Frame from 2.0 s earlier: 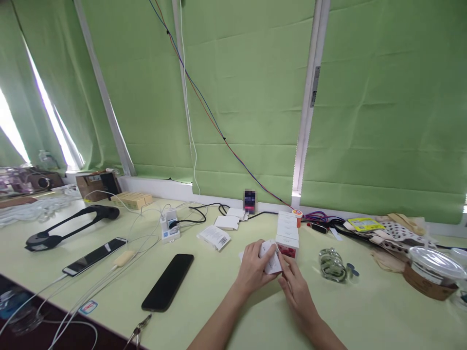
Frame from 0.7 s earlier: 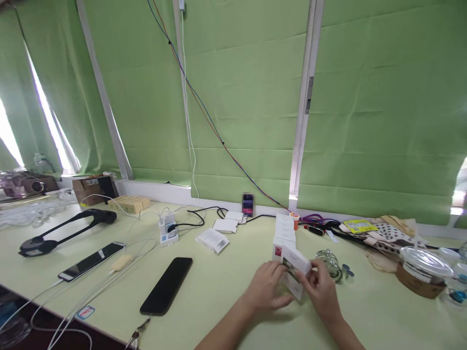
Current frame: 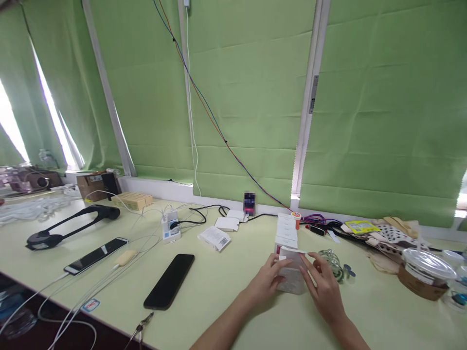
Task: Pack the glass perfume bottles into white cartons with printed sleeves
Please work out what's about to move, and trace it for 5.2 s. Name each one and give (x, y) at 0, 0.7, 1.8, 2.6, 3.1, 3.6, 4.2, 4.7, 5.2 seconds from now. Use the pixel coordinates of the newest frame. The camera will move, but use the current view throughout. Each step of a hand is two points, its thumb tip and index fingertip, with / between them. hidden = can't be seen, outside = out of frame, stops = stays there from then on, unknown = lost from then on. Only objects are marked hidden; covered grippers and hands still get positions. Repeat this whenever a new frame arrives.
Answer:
white printed carton: (290, 271) (287, 265) (291, 272) (291, 267) (281, 256) (283, 255) (290, 260) stops
white cardboard insert: (228, 224) (228, 224) (228, 224) (222, 222) (231, 223) (245, 229) (267, 279) (262, 280) (261, 277)
left hand: (281, 280)/(290, 260) (274, 272)/(282, 257) (286, 284)/(277, 245) (237, 234)/(238, 221) (234, 220)/(232, 215) (232, 215)/(248, 217) (249, 259)/(268, 259) (250, 268)/(260, 274) (260, 277)/(247, 265)
right hand: (305, 270)/(300, 255) (301, 270)/(296, 259) (299, 273)/(295, 259) (294, 270)/(298, 251) (298, 270)/(305, 252) (294, 269)/(301, 250) (310, 272)/(311, 258) (279, 304)/(269, 279) (283, 287)/(275, 270)

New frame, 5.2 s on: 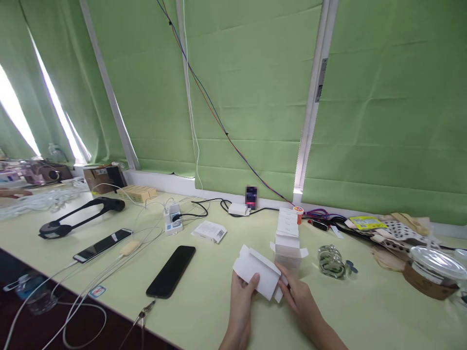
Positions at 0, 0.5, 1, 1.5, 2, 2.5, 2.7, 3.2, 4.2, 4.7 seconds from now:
white printed carton: (288, 258) (288, 258) (288, 258) (288, 258) (288, 258) (288, 258) (284, 267) (282, 263) stops
white cardboard insert: (258, 272) (265, 284) (264, 282) (258, 290) (266, 301) (299, 255) (302, 236) (291, 242) (285, 256) (285, 257)
left hand: (258, 272)/(245, 259) (247, 288)/(247, 287) (249, 283)/(246, 266) (251, 281)/(250, 268) (264, 293)/(265, 277) (270, 260)/(259, 246) (288, 269)/(272, 243) (278, 266)/(277, 248) (277, 264)/(281, 252) (278, 254)/(279, 253)
right hand: (281, 282)/(273, 265) (284, 271)/(281, 281) (283, 276)/(272, 268) (285, 285)/(268, 271) (280, 292)/(267, 274) (317, 251)/(313, 247) (321, 233)/(319, 235) (308, 237)/(303, 238) (300, 264)/(290, 260) (299, 261)/(291, 257)

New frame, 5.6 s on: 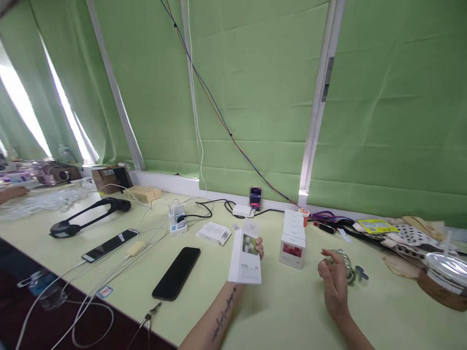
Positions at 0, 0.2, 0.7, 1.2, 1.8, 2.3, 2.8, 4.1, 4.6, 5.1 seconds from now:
white printed carton: (246, 256) (246, 263) (282, 263) (288, 259) stops
round glass perfume bottle: (341, 259) (341, 259) (341, 259) (341, 259) (337, 258) (339, 257) (349, 256) (319, 297) (324, 301) (322, 304)
left hand: (252, 237)/(254, 241) (255, 243)/(253, 249) (271, 250)/(269, 244) (278, 254)/(273, 242) (289, 291)/(289, 274) (296, 306)/(303, 292) (307, 291)/(314, 296) (323, 317)/(311, 296) (317, 311)/(320, 301) (304, 282)/(309, 294)
right hand: (324, 263)/(323, 251) (310, 269)/(309, 258) (347, 256)/(347, 248) (355, 267)/(348, 261) (340, 267)/(337, 262) (340, 253)/(339, 251) (356, 247)/(345, 246) (330, 302)/(321, 287) (333, 302)/(321, 288) (380, 297)/(374, 306)

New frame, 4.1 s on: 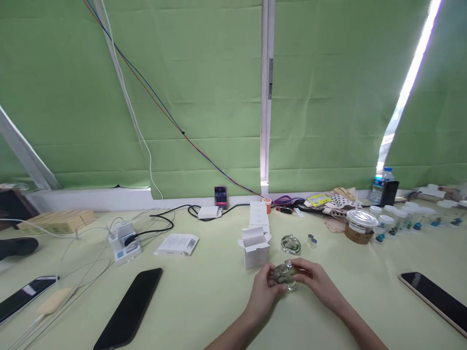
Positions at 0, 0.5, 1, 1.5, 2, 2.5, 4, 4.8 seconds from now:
round glass perfume bottle: (283, 275) (288, 277) (287, 280) (287, 280) (289, 278) (290, 278) (298, 288) (298, 290)
small silver bottle collar: (314, 243) (314, 243) (314, 243) (314, 243) (314, 243) (319, 264) (329, 259) (329, 259)
left hand: (289, 291)/(279, 277) (285, 288)/(287, 277) (271, 267)/(277, 275) (273, 268)/(281, 287) (283, 273)/(285, 274) (284, 275)/(285, 275) (301, 280)/(296, 277) (301, 280)/(295, 278)
right hand: (293, 276)/(285, 266) (295, 275)/(285, 266) (325, 257)/(322, 265) (318, 248)/(320, 247) (312, 244)/(315, 243) (320, 265)/(314, 263) (301, 261)/(301, 266) (301, 261)/(301, 265)

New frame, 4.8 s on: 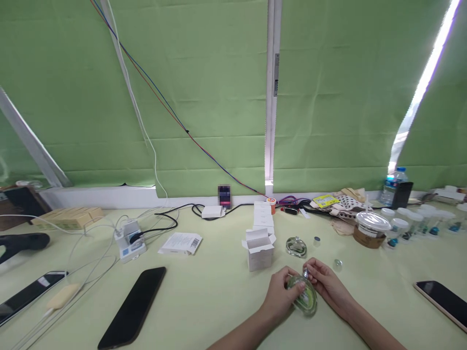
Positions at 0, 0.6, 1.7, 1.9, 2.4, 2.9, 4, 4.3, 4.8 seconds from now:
round glass perfume bottle: (304, 295) (302, 296) (303, 294) (303, 295) (303, 297) (303, 288) (298, 282) stops
small silver bottle collar: (338, 264) (338, 264) (338, 264) (338, 264) (338, 264) hidden (299, 270) stops
left hand: (307, 285)/(300, 282) (304, 288)/(301, 281) (305, 289)/(300, 280) (307, 290)/(301, 280) (305, 293)/(302, 282) (301, 295)/(298, 278) (297, 292)/(295, 275) stops
right hand: (307, 265)/(307, 269) (306, 269)/(306, 271) (312, 264)/(302, 261) (307, 270)/(301, 268) (305, 273)/(305, 278) (328, 256)/(317, 258) (302, 272)/(294, 265) (304, 272)/(293, 263) (303, 287)/(294, 265)

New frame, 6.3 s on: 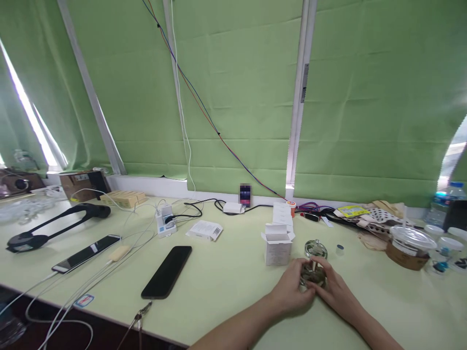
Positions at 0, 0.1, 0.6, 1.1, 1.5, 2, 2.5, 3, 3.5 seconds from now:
round glass perfume bottle: (313, 274) (313, 274) (313, 271) (313, 274) (313, 272) (312, 275) (302, 268) stops
small silver bottle collar: (314, 265) (313, 264) (314, 261) (315, 264) (312, 263) (311, 264) (300, 259) (304, 257) (305, 261)
left hand: (314, 293)/(312, 263) (313, 293)/(308, 255) (309, 285)/(311, 257) (310, 287)/(307, 252) (310, 289)/(310, 251) (311, 293)/(312, 252) (305, 294)/(298, 249) (301, 287)/(303, 252) (302, 287)/(306, 257)
right hand: (314, 279)/(310, 258) (313, 279)/(310, 259) (313, 277)/(316, 260) (313, 278)/(315, 260) (314, 279)/(312, 256) (312, 278)/(308, 256) (301, 276)/(296, 254) (308, 275)/(308, 255) (308, 277)/(306, 259)

